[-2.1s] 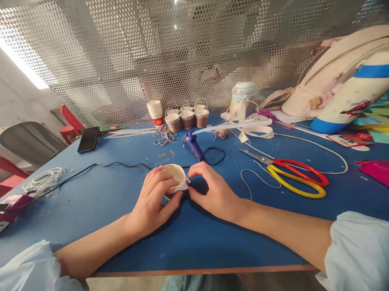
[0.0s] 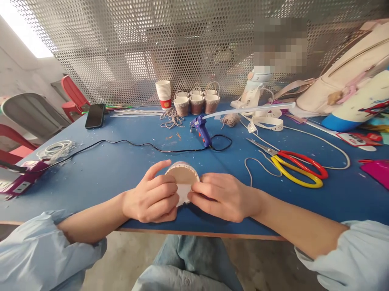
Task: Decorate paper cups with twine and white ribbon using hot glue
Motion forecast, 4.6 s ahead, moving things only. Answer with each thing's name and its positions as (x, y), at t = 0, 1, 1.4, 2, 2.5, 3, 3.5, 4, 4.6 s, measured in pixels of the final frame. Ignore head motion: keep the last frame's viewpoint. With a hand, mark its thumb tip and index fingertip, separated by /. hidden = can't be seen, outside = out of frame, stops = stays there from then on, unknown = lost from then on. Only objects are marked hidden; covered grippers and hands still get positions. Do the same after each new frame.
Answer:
twine-wrapped paper cup with white ribbon trim: (182, 182) (182, 178) (183, 179) (184, 163) stops
left hand: (174, 198)/(175, 203) (176, 200)/(175, 199) (175, 197)/(177, 203) (180, 163)/(178, 168) (178, 159)/(180, 161) (180, 163)/(182, 168) (180, 169)/(187, 170) (175, 173)/(189, 170) (179, 171)/(180, 171)
right hand: (201, 202)/(190, 200) (193, 194)/(185, 194) (196, 194)/(188, 196) (196, 171)/(191, 169) (192, 157)/(188, 158) (188, 164)/(190, 170) (188, 165)/(191, 174) (187, 168)/(191, 175) (186, 173)/(184, 172)

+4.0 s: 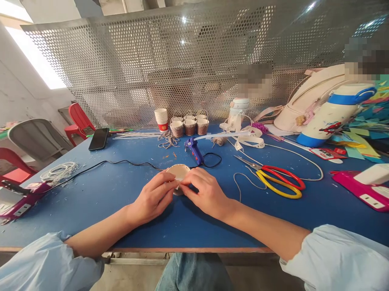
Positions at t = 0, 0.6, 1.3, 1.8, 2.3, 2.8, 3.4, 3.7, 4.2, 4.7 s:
left hand: (170, 189)/(182, 185) (174, 186)/(174, 186) (168, 186)/(173, 187) (171, 187)/(176, 189) (172, 189)/(180, 187) (171, 188)/(180, 186) (174, 183)/(177, 181) (174, 185)/(179, 187) (166, 186)/(171, 182) (168, 186)/(172, 189)
right hand: (181, 183)/(185, 190) (180, 188)/(178, 187) (185, 182)/(179, 185) (181, 184)/(178, 187) (181, 184)/(178, 189) (180, 183)/(176, 187) (179, 184)/(172, 181) (177, 187)/(174, 180) (182, 182)/(178, 184) (182, 182)/(178, 186)

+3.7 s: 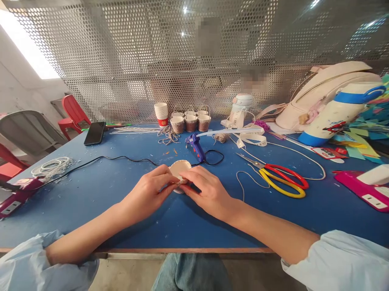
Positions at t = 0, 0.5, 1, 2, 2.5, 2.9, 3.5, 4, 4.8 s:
twine-wrapped paper cup with white ribbon trim: (180, 176) (180, 176) (180, 179) (175, 178) (175, 180) (176, 181) (175, 180) (173, 180) (171, 178)
left hand: (177, 183)/(182, 186) (168, 184)/(173, 180) (170, 185)/(174, 188) (175, 190)/(177, 196) (175, 201)/(178, 201) (175, 206)/(179, 206) (168, 211)/(178, 208) (173, 203)/(178, 202) (173, 186)/(181, 186)
right hand: (181, 186)/(178, 179) (185, 180)/(181, 182) (185, 181)/(182, 184) (186, 181)/(184, 184) (186, 186)/(181, 191) (186, 190)/(181, 194) (188, 201)/(181, 208) (190, 195)/(178, 195) (187, 188)/(171, 180)

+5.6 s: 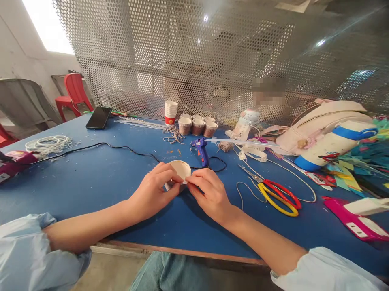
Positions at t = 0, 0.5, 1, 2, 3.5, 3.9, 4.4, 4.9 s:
left hand: (177, 181)/(181, 186) (176, 180)/(180, 183) (175, 182)/(180, 183) (178, 180)/(178, 185) (172, 181)/(172, 185) (174, 181)/(171, 185) (175, 183)/(176, 187) (175, 183)/(179, 185)
right hand: (190, 181)/(184, 182) (187, 182)/(183, 186) (186, 185)/(179, 186) (186, 197)/(174, 185) (182, 184)/(176, 184) (188, 181)/(183, 180) (186, 179)/(182, 184) (182, 177)/(182, 184)

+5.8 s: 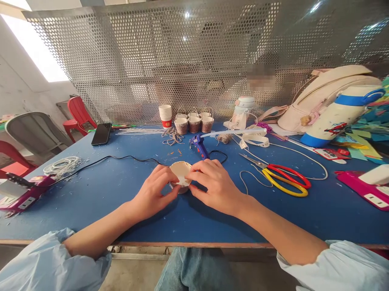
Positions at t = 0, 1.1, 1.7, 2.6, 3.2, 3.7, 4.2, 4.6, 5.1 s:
twine-wrapped paper cup with white ribbon trim: (181, 177) (179, 177) (175, 177) (178, 186) (179, 189) (177, 189) (177, 188) (177, 190) (175, 192)
left hand: (178, 184)/(178, 187) (179, 182)/(184, 181) (180, 194)/(187, 187) (180, 170)/(180, 173) (180, 169)/(179, 174) (177, 171)/(173, 177) (178, 171)/(175, 177) (183, 172)/(184, 173) (179, 176)/(182, 176)
right hand: (191, 180)/(187, 181) (192, 182)/(183, 185) (181, 181)/(186, 170) (184, 166)/(186, 173) (182, 169)/(188, 176) (180, 171)/(185, 178) (179, 170)/(184, 178) (179, 172)/(184, 178) (183, 178)/(186, 184)

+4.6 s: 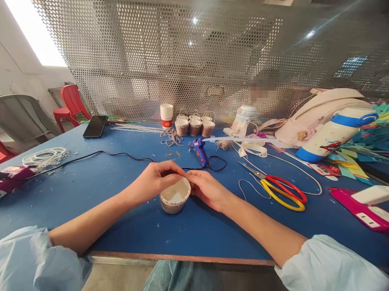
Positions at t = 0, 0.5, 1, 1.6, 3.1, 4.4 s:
twine-wrapped paper cup with white ribbon trim: (175, 195) (173, 198) (173, 203) (172, 205) (169, 205) (172, 191)
blue hot glue gun: (199, 150) (199, 150) (199, 150) (199, 150) (199, 151) (175, 209)
left hand: (183, 176)/(183, 177) (178, 180)/(181, 180) (177, 185)/(182, 184) (178, 187)/(177, 189) (150, 212)/(176, 175) (176, 212)/(177, 181)
right hand: (178, 176)/(182, 183) (182, 183)/(185, 189) (182, 181)/(195, 197) (184, 187)/(186, 195) (194, 153)/(199, 154) (200, 204)/(203, 209)

